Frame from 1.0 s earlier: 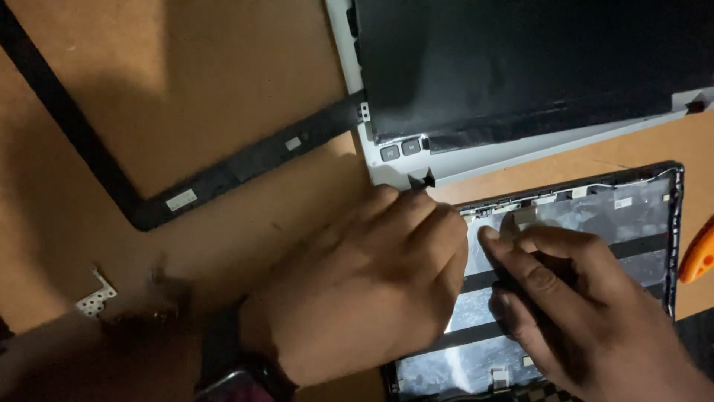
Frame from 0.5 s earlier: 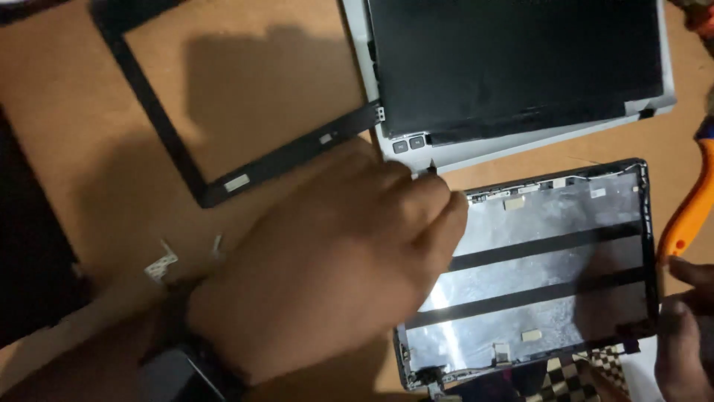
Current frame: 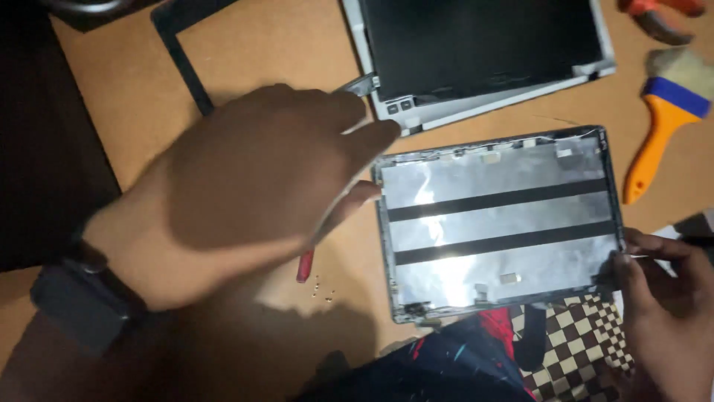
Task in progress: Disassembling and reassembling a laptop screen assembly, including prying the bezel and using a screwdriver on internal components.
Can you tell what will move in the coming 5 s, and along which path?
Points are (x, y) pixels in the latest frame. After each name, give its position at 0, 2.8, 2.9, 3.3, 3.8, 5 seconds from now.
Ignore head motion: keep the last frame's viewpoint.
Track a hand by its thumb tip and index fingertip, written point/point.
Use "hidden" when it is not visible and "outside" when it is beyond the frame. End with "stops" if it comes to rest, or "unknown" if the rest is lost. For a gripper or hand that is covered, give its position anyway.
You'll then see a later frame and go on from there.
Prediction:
laptop lid back cover with foil lining: (499, 223) outside outside outside outside (486, 401)
left hand: (370, 190)/(376, 148) outside/(513, 259) outside/(513, 266) (366, 381)/(520, 247) outside/(557, 304) (404, 351)/(522, 261)

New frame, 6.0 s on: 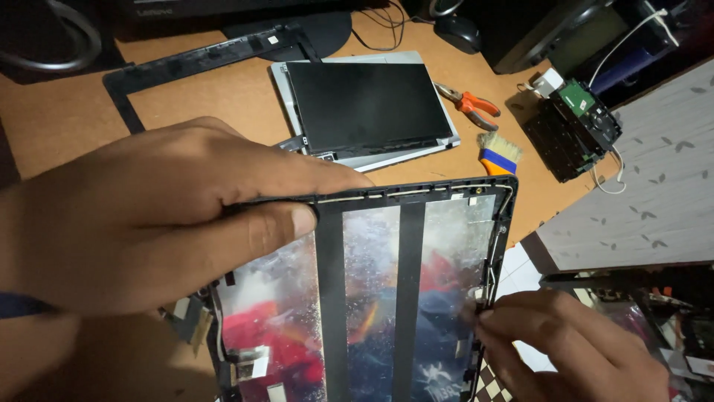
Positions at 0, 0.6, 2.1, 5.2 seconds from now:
right hand: (477, 331)/(478, 323) (474, 329)/(479, 320) (474, 326)/(479, 325) (493, 337)/(505, 334)

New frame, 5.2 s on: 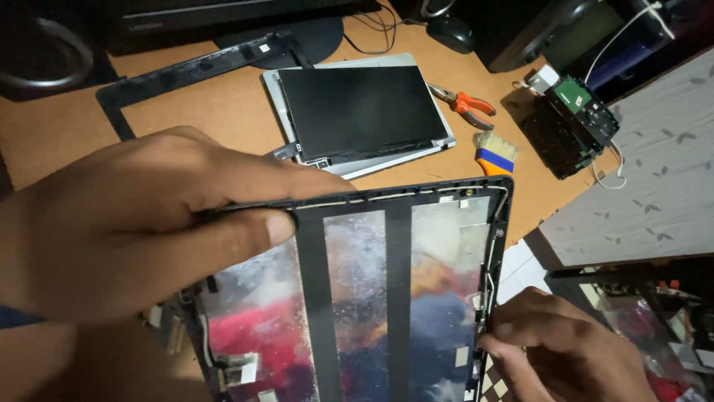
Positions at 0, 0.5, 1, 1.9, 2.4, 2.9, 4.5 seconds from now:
laptop lid back cover with foil lining: (351, 299) (348, 297) (348, 295) (348, 298) (349, 296) (359, 245) (467, 159)
right hand: (487, 335)/(499, 331) (483, 335)/(494, 331) (479, 327)/(477, 322) (472, 326)/(467, 324) (469, 327)/(461, 322) (514, 253)/(474, 220) (575, 242)/(573, 209)

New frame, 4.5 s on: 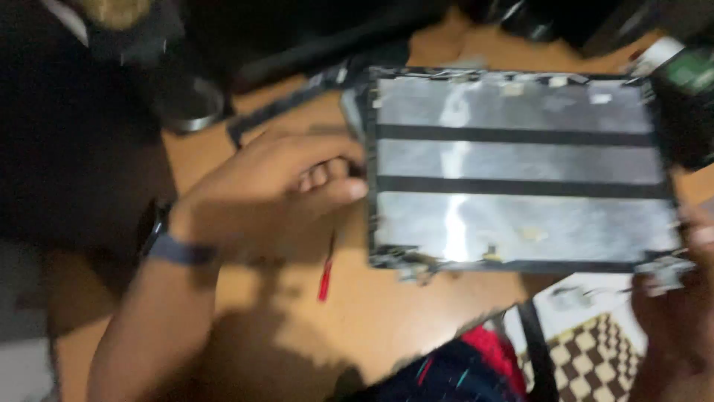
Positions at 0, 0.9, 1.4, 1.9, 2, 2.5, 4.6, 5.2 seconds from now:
laptop lid back cover with foil lining: (522, 170) (485, 242) (472, 268) (458, 265) (459, 261) (453, 258) (461, 253) (462, 252)
left hand: (356, 191)/(358, 192) (322, 228)/(359, 189) (334, 179)/(338, 113) (388, 268)/(408, 262) (398, 274)/(414, 254) (393, 267)/(401, 252) (385, 291)/(376, 249) (389, 274)/(383, 243)

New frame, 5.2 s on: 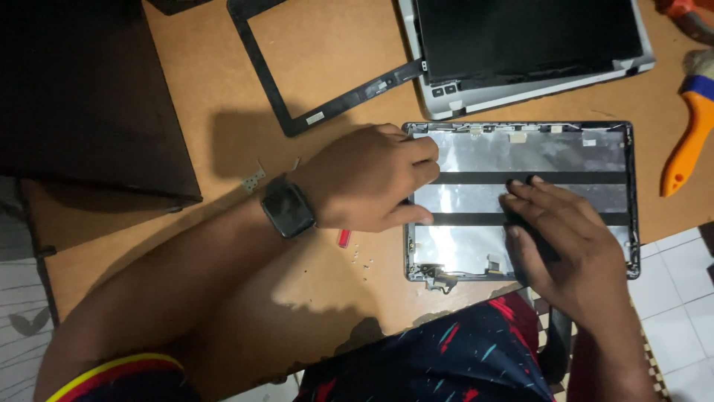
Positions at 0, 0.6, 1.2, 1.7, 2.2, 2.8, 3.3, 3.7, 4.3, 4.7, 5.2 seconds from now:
small metal laptop hinge: (253, 181) hidden hidden hidden hidden (444, 241) (480, 296) (477, 305) (456, 291) (452, 287) (417, 255)
left hand: (428, 219)/(424, 179) (402, 128)/(409, 134) (379, 192)/(399, 180) (239, 200)/(258, 218) (252, 189)/(249, 216) (412, 277)/(427, 277) (449, 395)/(460, 350) (466, 363)/(465, 342) (472, 334)/(464, 312) (449, 297)/(419, 292) (406, 286)/(382, 296)

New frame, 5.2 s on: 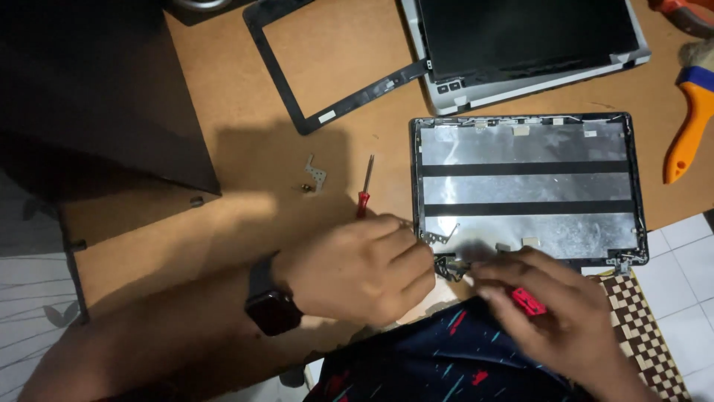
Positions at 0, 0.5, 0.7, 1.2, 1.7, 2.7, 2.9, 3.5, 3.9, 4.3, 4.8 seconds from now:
small metal laptop hinge: (436, 237) (437, 237) (437, 234) (443, 247) (446, 252) (441, 248) stops
left hand: (429, 262)/(404, 275) (433, 253)/(405, 273) (429, 249)/(400, 272) (439, 259)/(408, 277) (412, 217)/(430, 235) (418, 241)/(408, 243) (407, 233)/(403, 239) (396, 233)/(401, 240) (400, 218)/(398, 225) (405, 233)/(399, 238) (421, 219)/(436, 207)
right hand: (481, 297)/(480, 274) (458, 292)/(454, 267) (464, 309)/(457, 293) (454, 299)/(460, 267) (465, 289)/(463, 273) (478, 273)/(457, 243) (478, 270)/(455, 241) (486, 268)/(460, 245) (481, 262)/(460, 243) (483, 264)/(458, 239) (474, 270)/(476, 249)

